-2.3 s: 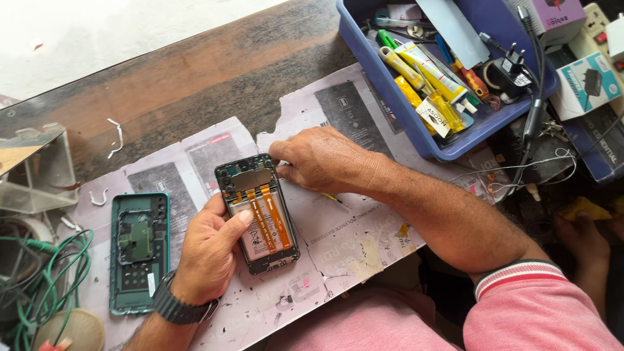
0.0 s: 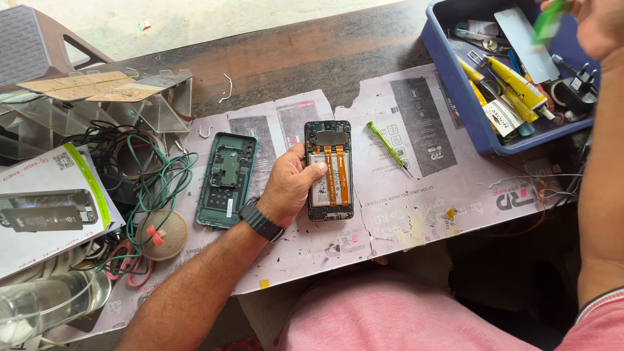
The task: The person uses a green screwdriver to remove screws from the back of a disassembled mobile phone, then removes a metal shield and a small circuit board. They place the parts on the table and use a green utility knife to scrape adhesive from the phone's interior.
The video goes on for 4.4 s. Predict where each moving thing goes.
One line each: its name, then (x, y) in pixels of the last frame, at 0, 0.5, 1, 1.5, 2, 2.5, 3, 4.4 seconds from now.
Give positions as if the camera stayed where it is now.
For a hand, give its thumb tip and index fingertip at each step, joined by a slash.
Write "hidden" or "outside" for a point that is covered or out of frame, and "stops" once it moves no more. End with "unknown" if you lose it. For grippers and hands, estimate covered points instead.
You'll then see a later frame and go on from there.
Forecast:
green utility knife: hidden (384, 146) (396, 112) (449, 121) (362, 114) (375, 115) (385, 125) (410, 133)
thin yellow-green screwdriver: (389, 147) (389, 147) (389, 147) (430, 140) (451, 131) stops
left hand: (323, 166)/(329, 150) (320, 164)/(326, 145) (320, 165)/(325, 147) (323, 159)/(329, 143) (320, 164)/(326, 146) (319, 158)/(319, 149) (319, 164)/(318, 153) (315, 163)/(315, 153)

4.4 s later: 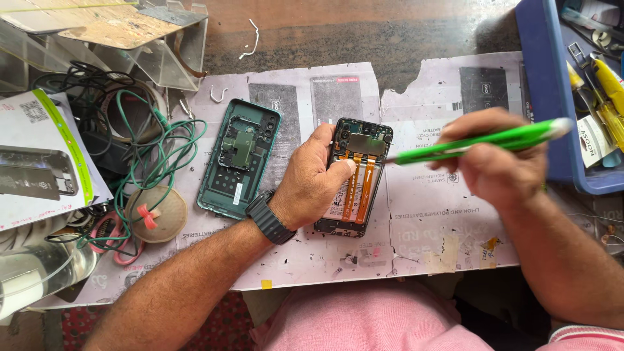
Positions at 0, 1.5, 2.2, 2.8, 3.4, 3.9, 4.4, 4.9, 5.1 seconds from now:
green utility knife: (478, 144) (444, 149) (441, 135) (434, 131) (439, 137) (444, 142) (460, 138) stops
left hand: (349, 162)/(350, 146) (349, 172)/(350, 148) (350, 172)/(349, 146) (350, 173)/(349, 148) (340, 173)/(353, 141) (348, 172)/(349, 148) stops
right hand: (474, 149)/(459, 134) (420, 158)/(418, 144) (423, 145)/(417, 132) (428, 136)/(419, 127) (431, 145)/(421, 132) (437, 156)/(429, 144) (438, 154)/(432, 141) (442, 152)/(435, 134) (440, 150)/(436, 131)

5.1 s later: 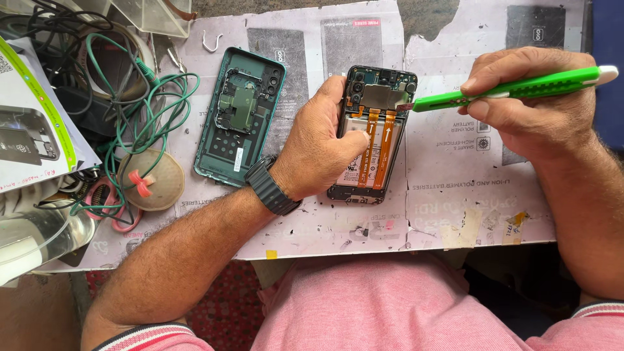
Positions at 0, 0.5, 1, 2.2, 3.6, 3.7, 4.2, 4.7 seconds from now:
green utility knife: (509, 90) (507, 85) (505, 83) (472, 104) (465, 98) (472, 94) (469, 114) (479, 101)
left hand: (360, 132)/(364, 101) (362, 131)/(368, 101) (363, 131)/(368, 102) (347, 133)/(381, 90) (351, 131)/(378, 95) (352, 131)/(378, 90) (357, 142)/(379, 80) (355, 138)/(378, 79)
right hand: (475, 107)/(473, 84) (476, 105)/(473, 87) (476, 104)/(473, 84) (458, 122)/(449, 97) (462, 111)/(443, 89) (469, 111)/(452, 86) (456, 132)/(448, 108) (470, 116)/(458, 94)

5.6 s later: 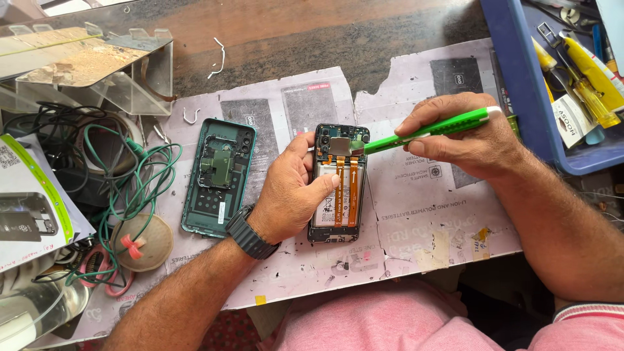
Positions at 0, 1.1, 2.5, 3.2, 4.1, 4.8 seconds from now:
green utility knife: (429, 131) (425, 117) (418, 127) (416, 131) (415, 132) (408, 151)
right hand: (411, 151)/(403, 132) (418, 130)/(405, 116) (410, 144)/(398, 126) (410, 151)/(396, 129) (413, 146)/(395, 128) (404, 165)/(388, 144)

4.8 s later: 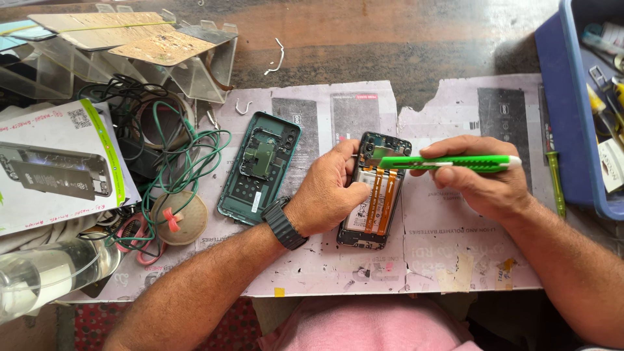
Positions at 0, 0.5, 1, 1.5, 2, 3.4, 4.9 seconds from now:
opened phone with exposed battery: (374, 191) (381, 187) (381, 189) (376, 189) (378, 187) (377, 186) (382, 174)
green utility knife: (449, 163) (468, 132) (468, 133) (436, 200) (430, 200) (434, 182) (419, 190)
left hand: (364, 187)/(376, 154) (365, 198)/(381, 137) (365, 199)/(376, 136) (362, 186)/(378, 150) (359, 185)/(379, 151) (365, 176)/(376, 147) (361, 174)/(375, 138)
right hand: (444, 175)/(429, 154) (474, 135)/(459, 128) (471, 137)/(457, 130) (423, 199)/(416, 196) (414, 203)/(406, 197) (425, 187)/(422, 179) (419, 202)/(407, 202)

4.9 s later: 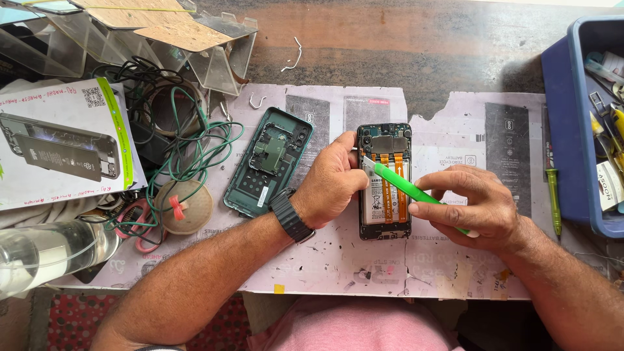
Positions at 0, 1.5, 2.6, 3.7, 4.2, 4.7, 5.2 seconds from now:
green utility knife: (422, 199) (422, 199) (419, 199) (419, 204) (470, 176) (462, 168) (474, 164)
left hand: (365, 180)/(380, 146) (366, 183)/(378, 147) (367, 182)/(380, 145) (367, 182)/(382, 150) (373, 169)/(385, 154) (367, 176)/(385, 155) (366, 177)/(381, 150)
right hand: (420, 211)/(411, 209) (418, 210)/(410, 210) (421, 210)/(408, 210) (421, 213)/(409, 215) (460, 187)/(465, 174) (455, 182)/(456, 162) (469, 176)/(467, 160)

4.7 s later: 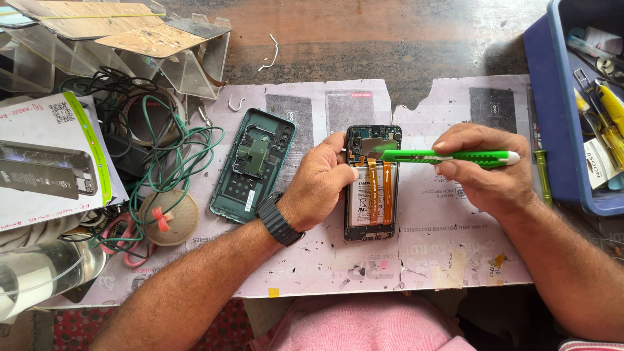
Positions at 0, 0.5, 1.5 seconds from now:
green utility knife: (449, 157) (461, 152) (488, 136)
right hand: (443, 171)/(442, 151) (456, 165)/(453, 148) (482, 145)/(482, 131)

